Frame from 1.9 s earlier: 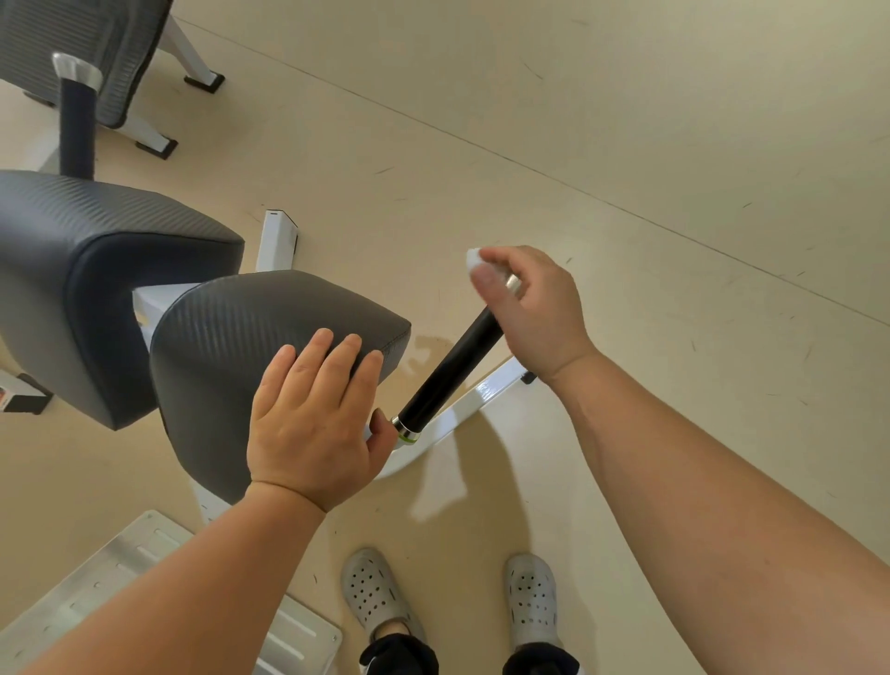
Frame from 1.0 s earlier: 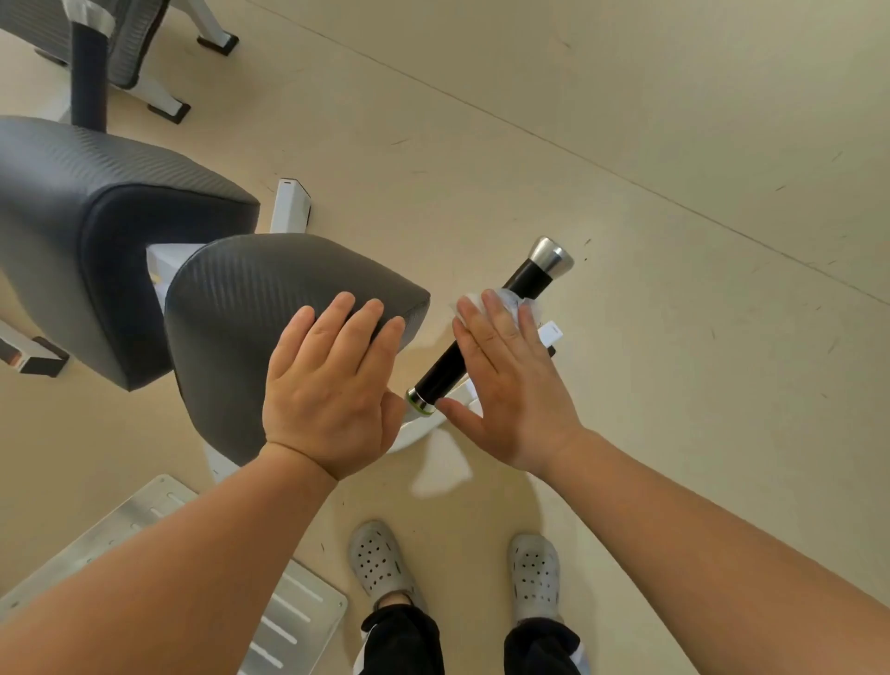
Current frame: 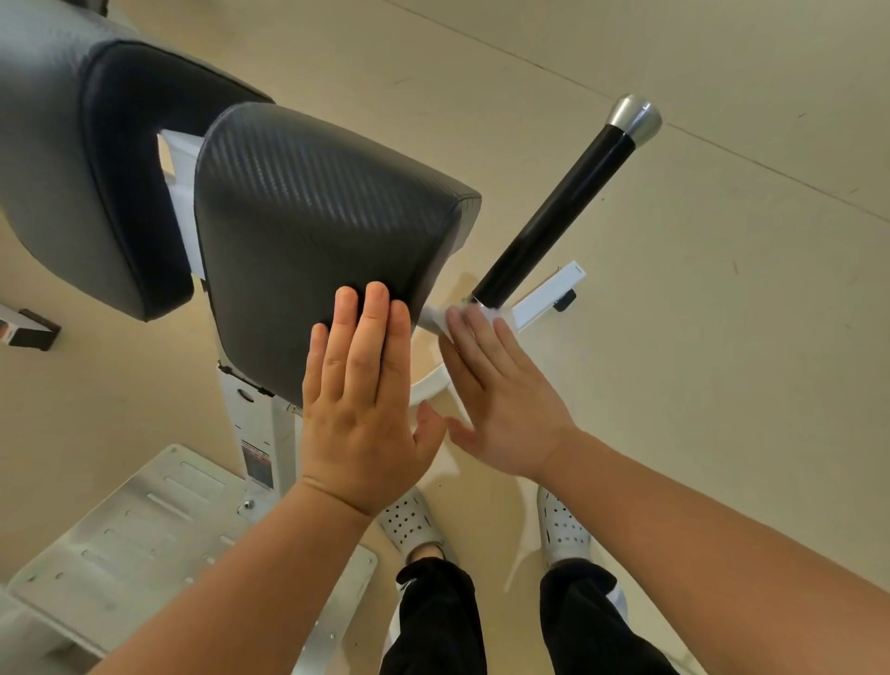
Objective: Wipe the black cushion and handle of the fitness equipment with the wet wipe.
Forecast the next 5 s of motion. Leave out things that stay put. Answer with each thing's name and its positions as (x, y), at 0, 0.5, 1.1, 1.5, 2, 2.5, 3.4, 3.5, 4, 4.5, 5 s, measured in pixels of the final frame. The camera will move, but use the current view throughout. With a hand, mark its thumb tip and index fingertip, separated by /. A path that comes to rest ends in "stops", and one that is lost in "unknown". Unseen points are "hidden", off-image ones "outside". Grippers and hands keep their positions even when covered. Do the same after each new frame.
white wet wipe: (466, 315) (451, 315) (462, 313) (462, 355) (489, 352) (521, 332) (469, 358) (480, 355) (435, 38) outside outside
left hand: (425, 385)/(386, 300) (398, 388)/(386, 310) (401, 392)/(377, 318) (402, 395)/(374, 322) (397, 390)/(375, 321) (407, 386)/(374, 318) (409, 432)/(405, 326) (412, 436)/(394, 324) outside outside outside
right hand: (448, 401)/(454, 321) (415, 400)/(408, 324) (447, 390)/(423, 327) (480, 335)/(482, 302) (599, 327)/(523, 316) (480, 360)/(500, 307) (462, 411)/(465, 337) (476, 394)/(474, 310) outside outside outside

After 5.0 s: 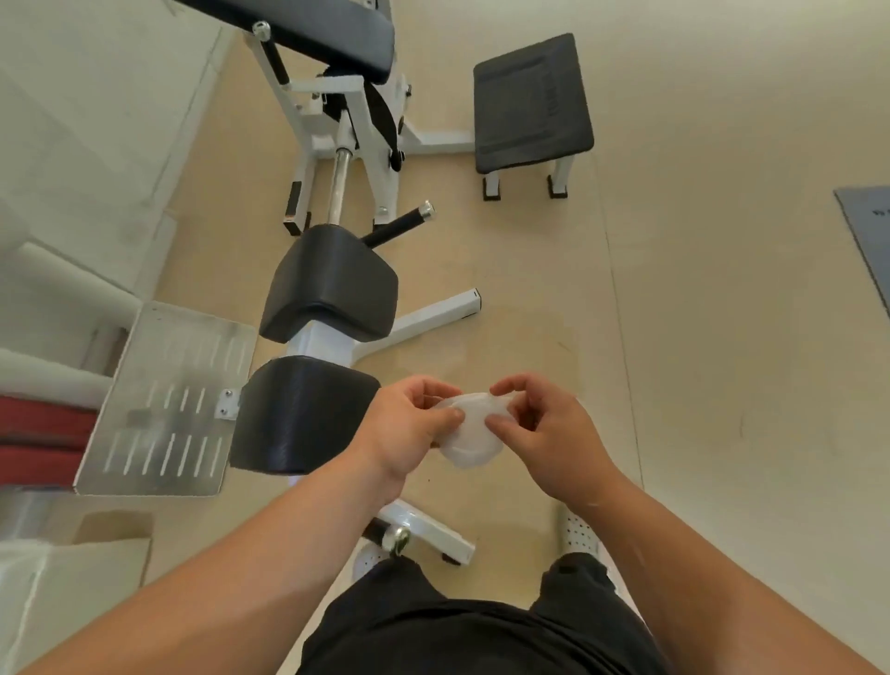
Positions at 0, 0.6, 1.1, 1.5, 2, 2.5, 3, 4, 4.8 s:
white wet wipe: (471, 429) (557, 310) (405, 266) (280, 302) (298, 338) (295, 338) (282, 355) (273, 356) (293, 341)
left hand: (464, 410)/(461, 393) (529, 308)/(533, 314) (324, 333)/(324, 337) (257, 369)/(244, 383) (271, 378)/(270, 396) (272, 376)/(276, 394) stops
right hand: (489, 416)/(491, 396) (553, 304)/(559, 299) (416, 250)/(400, 259) (306, 306)/(276, 301) (326, 377)/(299, 355) (353, 364)/(307, 355) (345, 343)/(292, 366) (329, 350)/(289, 374) (351, 337)/(300, 346)

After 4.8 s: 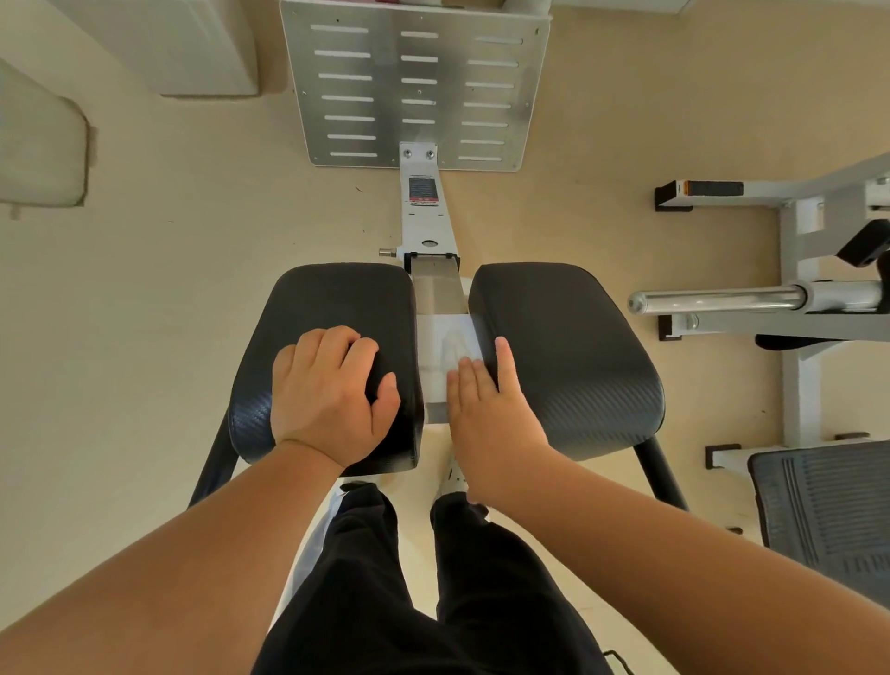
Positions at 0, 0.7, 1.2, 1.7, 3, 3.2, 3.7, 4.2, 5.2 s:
white wet wipe: (458, 349) (468, 338) (431, 285) (435, 300) (432, 261) (420, 263) (438, 272) (446, 283) (547, 354)
left hand: (382, 368)/(363, 353) (416, 333)/(383, 321) (412, 322)/(376, 304) (407, 333)/(374, 315) (404, 328)/(373, 314) (405, 327)/(374, 312) (405, 323)/(373, 309) (406, 324)/(373, 310) (434, 345)/(409, 313)
right hand: (461, 451)/(450, 362) (504, 348)/(471, 334) (444, 325)/(419, 300) (473, 308)/(446, 317) (462, 283)/(445, 279) (451, 290)/(431, 285) (446, 280)/(450, 280) (453, 283)/(455, 288) (516, 425)/(548, 350)

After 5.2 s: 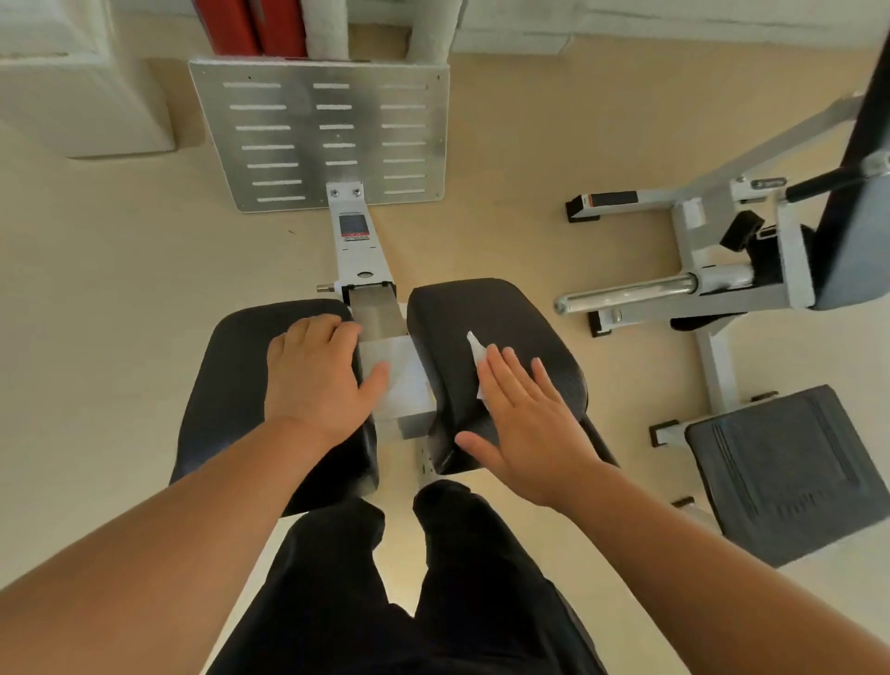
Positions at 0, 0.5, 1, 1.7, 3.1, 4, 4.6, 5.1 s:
white wet wipe: (480, 358) (471, 352) (450, 338) (464, 325) (457, 289) (442, 387) (454, 350) (514, 358)
left hand: (378, 364)/(352, 339) (397, 372)/(368, 350) (394, 371)/(363, 358) (393, 371)/(366, 369) (385, 372)/(360, 372) (378, 372)/(357, 376) (377, 377)/(357, 379) (379, 373)/(353, 365)
right hand: (461, 425)/(481, 355) (464, 435)/(474, 352) (446, 419)/(450, 336) (467, 393)/(462, 319) (443, 328)/(448, 280) (466, 429)/(427, 392) (499, 451)/(461, 368) (515, 441)/(506, 370)

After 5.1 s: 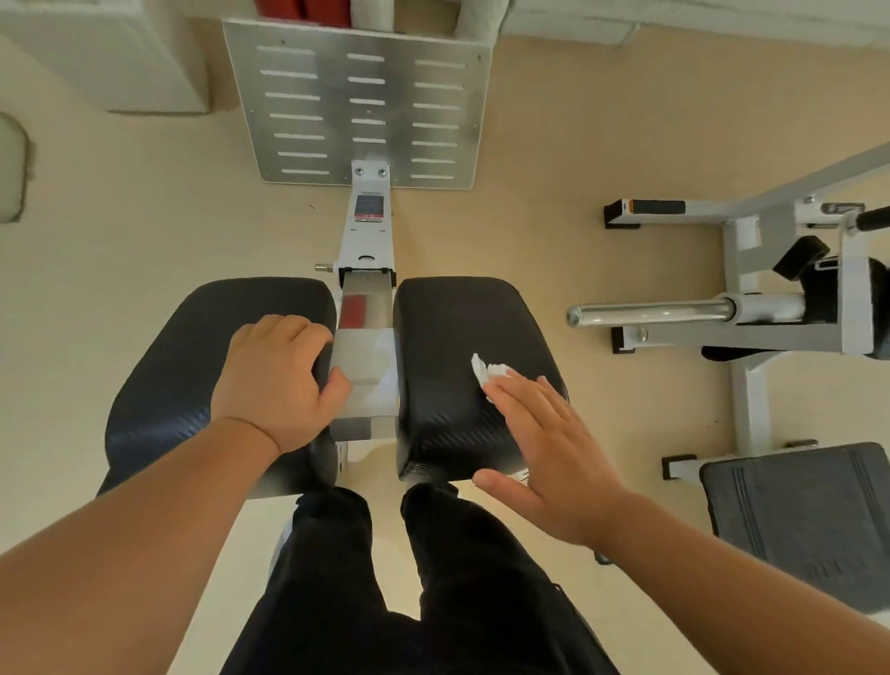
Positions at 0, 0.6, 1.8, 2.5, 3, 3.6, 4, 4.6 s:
white wet wipe: (489, 372) (489, 431) (478, 448) (501, 460) (507, 455) (512, 453) (489, 450) (517, 450)
left hand: (338, 367)/(317, 353) (440, 472)/(452, 402) (453, 492)/(438, 415) (449, 463)/(437, 404) (413, 473)/(440, 430) (417, 460)/(439, 427) stops
right hand: (471, 469)/(482, 384) (460, 515)/(495, 418) (436, 515)/(493, 420) (464, 503)/(521, 429) (449, 480)/(527, 441) (452, 472)/(540, 439) (443, 474)/(479, 444) (445, 472)/(522, 434)

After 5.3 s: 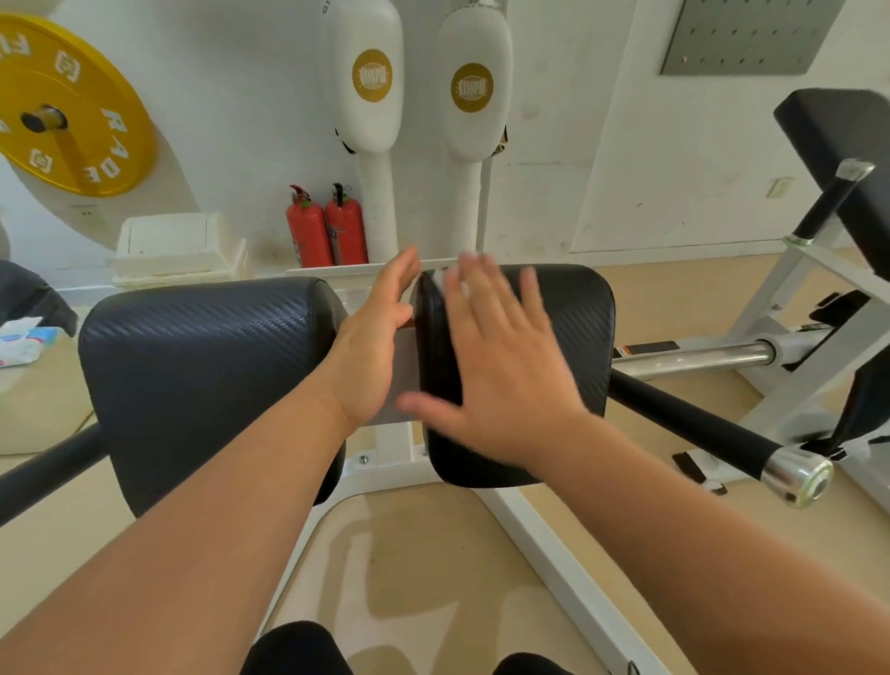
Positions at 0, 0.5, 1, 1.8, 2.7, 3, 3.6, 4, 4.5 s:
white wet wipe: (452, 276) (462, 331) (569, 336) (554, 415) (530, 467) (599, 365) (626, 323) (601, 422) (745, 432)
left hand: (406, 292)/(418, 244) (414, 312)/(427, 264) (451, 356)/(425, 270) (491, 341)/(470, 262) (486, 344)/(461, 268) (506, 338)/(466, 270) (521, 330)/(476, 261) (517, 330)/(472, 265) (607, 414)/(612, 324)
right hand: (395, 388)/(453, 267) (416, 456)/(464, 333) (498, 421)/(563, 338) (498, 495)/(552, 411) (476, 551)/(526, 467) (519, 427)/(602, 360) (549, 360)/(627, 300) (524, 488)/(603, 406) (722, 456)/(753, 396)

